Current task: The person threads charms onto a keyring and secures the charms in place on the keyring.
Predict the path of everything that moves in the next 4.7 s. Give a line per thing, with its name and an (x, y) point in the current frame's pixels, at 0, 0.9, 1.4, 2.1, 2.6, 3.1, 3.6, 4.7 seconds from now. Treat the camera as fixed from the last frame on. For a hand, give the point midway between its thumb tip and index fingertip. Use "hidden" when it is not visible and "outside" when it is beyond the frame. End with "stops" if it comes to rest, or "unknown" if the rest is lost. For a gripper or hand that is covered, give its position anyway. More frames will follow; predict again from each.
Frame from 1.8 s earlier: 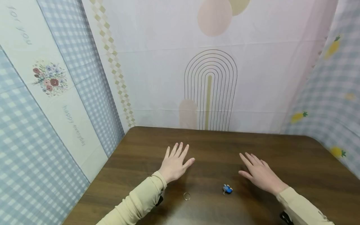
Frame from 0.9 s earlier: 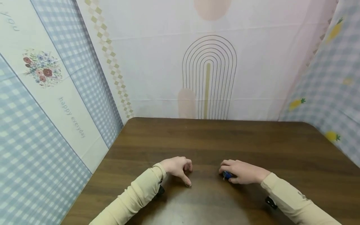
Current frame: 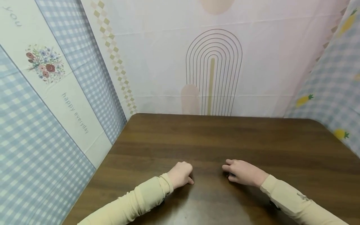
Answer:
metal keyring: hidden (198, 166) hidden hidden (212, 155) (221, 129) stops
small blue charm: (235, 175) (240, 178) (238, 174) (236, 173) (235, 159) (229, 133) (225, 133) (225, 131)
left hand: (192, 181) (200, 166) (200, 167) (208, 166) (216, 152) (222, 129) stops
right hand: (230, 174) (233, 172) (236, 173) (235, 171) (231, 154) (228, 128) (225, 128) (225, 127)

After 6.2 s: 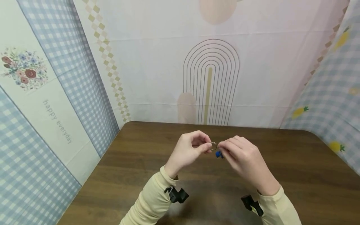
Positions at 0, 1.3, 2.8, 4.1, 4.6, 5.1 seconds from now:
metal keyring: (213, 146) (216, 155) (213, 158) (211, 155) (212, 163) (214, 159)
small blue charm: (219, 154) (221, 161) (215, 166) (217, 169) (217, 170) (219, 167)
left hand: (213, 145) (216, 154) (212, 158) (211, 159) (213, 160) (216, 157)
right hand: (220, 148) (222, 152) (216, 158) stops

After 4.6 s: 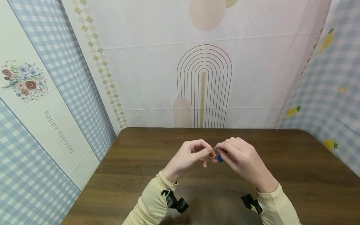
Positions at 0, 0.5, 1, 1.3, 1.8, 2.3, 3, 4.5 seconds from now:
metal keyring: (214, 154) (216, 150) (217, 147) (217, 145) (217, 148) (217, 147) (216, 146) (214, 150)
small blue charm: (220, 158) (221, 155) (224, 152) (225, 152) (224, 153) (223, 153) (227, 151) (227, 158)
right hand: (218, 149) (220, 147) (222, 144) (222, 145) (222, 145) (222, 146) (225, 144) (222, 152)

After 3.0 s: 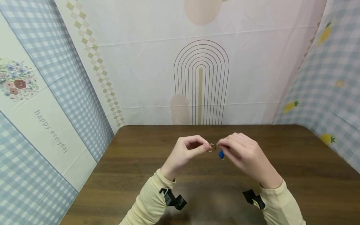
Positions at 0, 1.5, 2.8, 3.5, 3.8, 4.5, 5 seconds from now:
small blue charm: (222, 154) (221, 162) (220, 162) (217, 165) (220, 157) (220, 156) (222, 155)
right hand: (219, 147) (216, 155) (215, 155) (213, 155) (218, 148) stops

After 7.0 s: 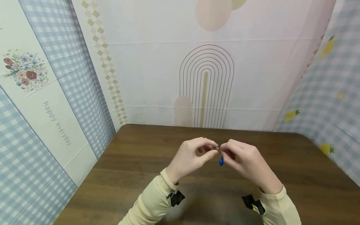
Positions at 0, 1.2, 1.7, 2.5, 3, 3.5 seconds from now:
metal keyring: (218, 149) (216, 158) (218, 158) (213, 161) (211, 155) (210, 152)
small blue charm: (222, 161) (221, 166) (225, 164) (217, 171) (217, 168) (215, 167)
left hand: (218, 150) (219, 157) (216, 158) (213, 163) (211, 154) (209, 154)
right hand: (223, 153) (221, 158) (222, 157) (218, 162) stops

